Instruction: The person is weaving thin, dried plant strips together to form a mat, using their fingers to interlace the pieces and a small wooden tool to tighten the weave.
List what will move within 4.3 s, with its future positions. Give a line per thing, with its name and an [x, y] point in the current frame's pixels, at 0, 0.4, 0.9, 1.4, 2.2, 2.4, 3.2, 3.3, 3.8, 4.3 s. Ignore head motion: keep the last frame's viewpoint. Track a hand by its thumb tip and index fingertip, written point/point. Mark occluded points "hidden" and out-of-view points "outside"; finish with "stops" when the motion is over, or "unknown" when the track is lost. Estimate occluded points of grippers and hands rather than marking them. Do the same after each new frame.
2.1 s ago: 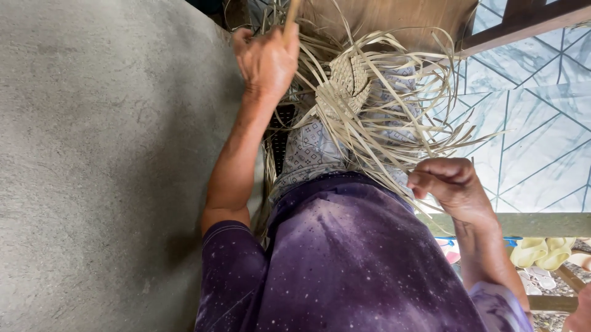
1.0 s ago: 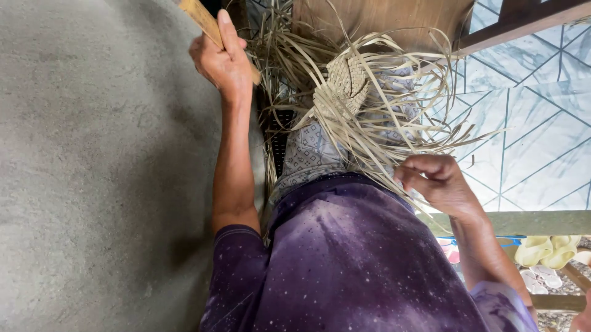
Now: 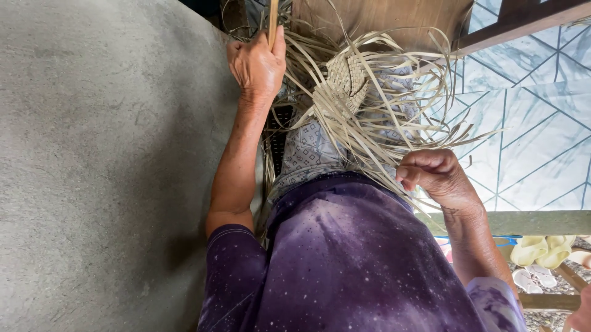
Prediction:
flat wooden tool: [273, 28] [266, 48] [339, 105] [254, 53] [344, 168] [334, 170] stops
single dried plant strip: hidden [428, 179] [393, 176] [477, 73] [535, 88] [441, 104] [311, 136] [335, 141] [344, 129] [308, 103]
left hand: [283, 29]/[275, 52] [289, 57]/[293, 77] [333, 88]/[348, 91] [255, 79]/[258, 86] [337, 160]/[322, 170] [368, 138]/[377, 134] [292, 135]/[288, 144] [324, 140]/[317, 145] [326, 137]/[320, 145] [244, 107]/[242, 95]
right hand: [399, 171]/[400, 179] [421, 148]/[414, 156] [379, 146]/[373, 155] [476, 122]/[480, 115] [455, 110]/[463, 112] [383, 134]/[391, 129] [408, 128]/[402, 125] [353, 137]/[348, 126] [368, 124]/[364, 123] [419, 110]/[411, 108]

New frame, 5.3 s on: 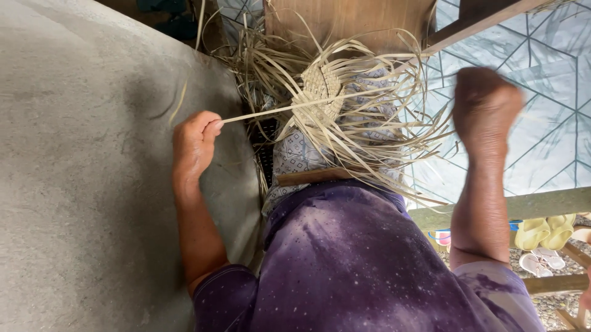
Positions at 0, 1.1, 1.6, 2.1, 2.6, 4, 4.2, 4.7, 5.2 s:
partly woven straw mat: [318, 96] [318, 96] [318, 96] [318, 96] [318, 96] [313, 105] [314, 105] [316, 123] [307, 134]
single dried plant strip: [305, 104] [320, 97] [318, 105] [368, 87] [363, 91] [347, 58] [356, 51] hidden hidden
left hand: [221, 122]/[222, 126] [292, 117]/[293, 117] [291, 118]/[290, 117] [286, 116]/[286, 117] [264, 126]/[265, 124] [288, 106]/[285, 105] [288, 109]/[287, 110] [293, 137]/[293, 142] [280, 142]/[278, 145]
right hand: [468, 79]/[464, 91] [344, 118]/[340, 104] [337, 92]/[340, 92] [525, 21]/[529, 28] [552, 13]/[564, 40] [540, 17]/[543, 18] [427, 59]/[429, 59] [312, 154]/[318, 154] [327, 133]/[331, 132]

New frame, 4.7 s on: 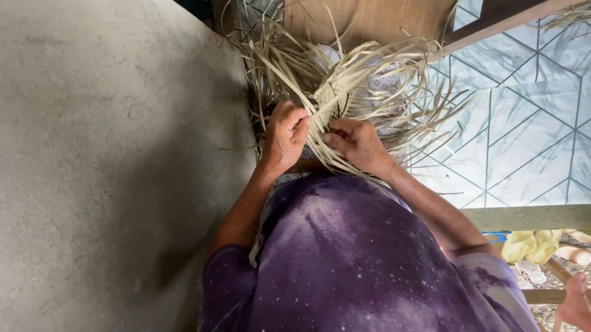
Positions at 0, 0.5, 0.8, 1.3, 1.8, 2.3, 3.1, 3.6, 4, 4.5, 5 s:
partly woven straw mat: [332, 103] [322, 114] [319, 114] [333, 120] [322, 126] [319, 126] [319, 133] [322, 132] [321, 134] [326, 133] [326, 130]
left hand: [307, 115]/[306, 121] [292, 121]/[290, 123] [288, 122]/[287, 126] [305, 121]/[302, 125] [302, 123]/[298, 126] [302, 121]/[300, 125] [303, 119]/[301, 120] [303, 122]/[304, 123] [303, 118]/[308, 123] [312, 120]/[308, 122] [306, 117]/[309, 119]
right hand: [324, 135]/[330, 136] [341, 117]/[344, 117] [358, 105]/[351, 85] [396, 128]/[394, 95] [322, 126]/[315, 120] [327, 102]/[312, 102] [296, 115]/[285, 113] [300, 110]/[290, 106] [299, 121]/[289, 119] [302, 108]/[304, 114] [296, 105]/[293, 105]

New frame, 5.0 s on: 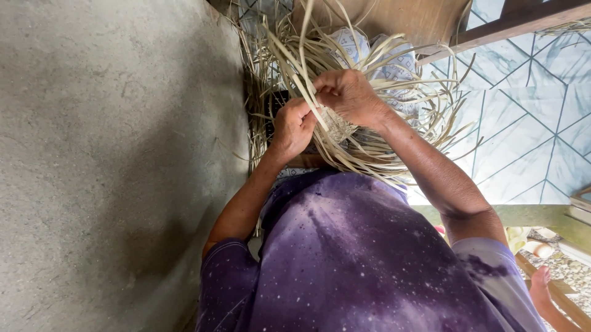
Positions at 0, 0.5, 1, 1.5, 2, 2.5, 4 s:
partly woven straw mat: [338, 123] [337, 125] [336, 123] [340, 101] [345, 98] [343, 101] [341, 118]
left hand: [318, 108]/[320, 110] [321, 107]/[321, 114] [324, 109]/[320, 111] [324, 104]/[324, 105] [326, 100]/[324, 101] [328, 103]/[325, 107] [324, 107]/[326, 95]
right hand: [312, 95]/[308, 95] [332, 109]/[317, 109] [328, 103]/[325, 99] [335, 126]/[338, 132] [330, 123]/[333, 121] [335, 126]/[329, 125] [337, 94]/[328, 93]

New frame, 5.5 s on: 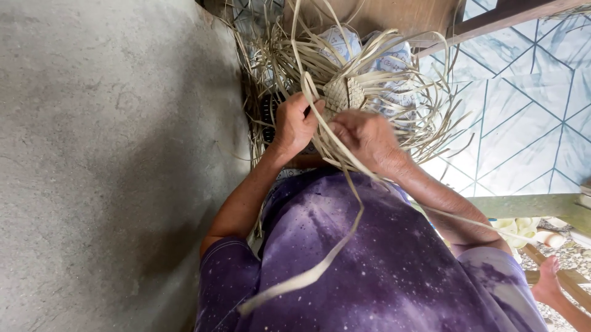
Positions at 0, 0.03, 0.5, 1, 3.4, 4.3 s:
partly woven straw mat: [341, 100] [341, 97] [339, 104] [342, 94] [373, 33] [365, 60]
left hand: [323, 101]/[316, 109] [323, 101]/[316, 110] [258, 33]/[262, 41] [274, 99]/[279, 106] outside outside
right hand: [329, 132]/[338, 135] [335, 123]/[345, 125] [324, 145]/[347, 152] [333, 142]/[344, 144] [346, 88]/[350, 102] [342, 109]/[356, 116]

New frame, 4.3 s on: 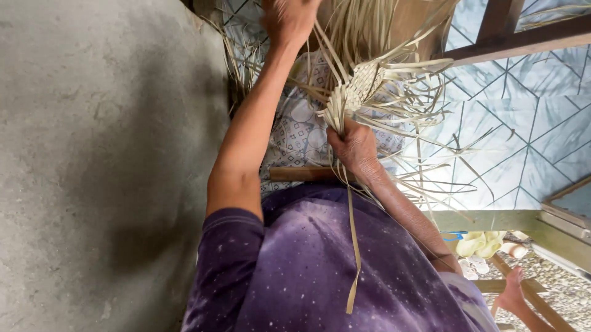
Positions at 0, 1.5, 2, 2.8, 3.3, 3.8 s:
partly woven straw mat: [356, 88] [375, 78] stops
bundle of dried plant strips: hidden [223, 194] [234, 169] [219, 128] [233, 85] [311, 76]
left hand: outside [227, 225]/[230, 230] [240, 227]/[238, 224] [212, 186]/[216, 151] [260, 100]/[262, 105] unknown

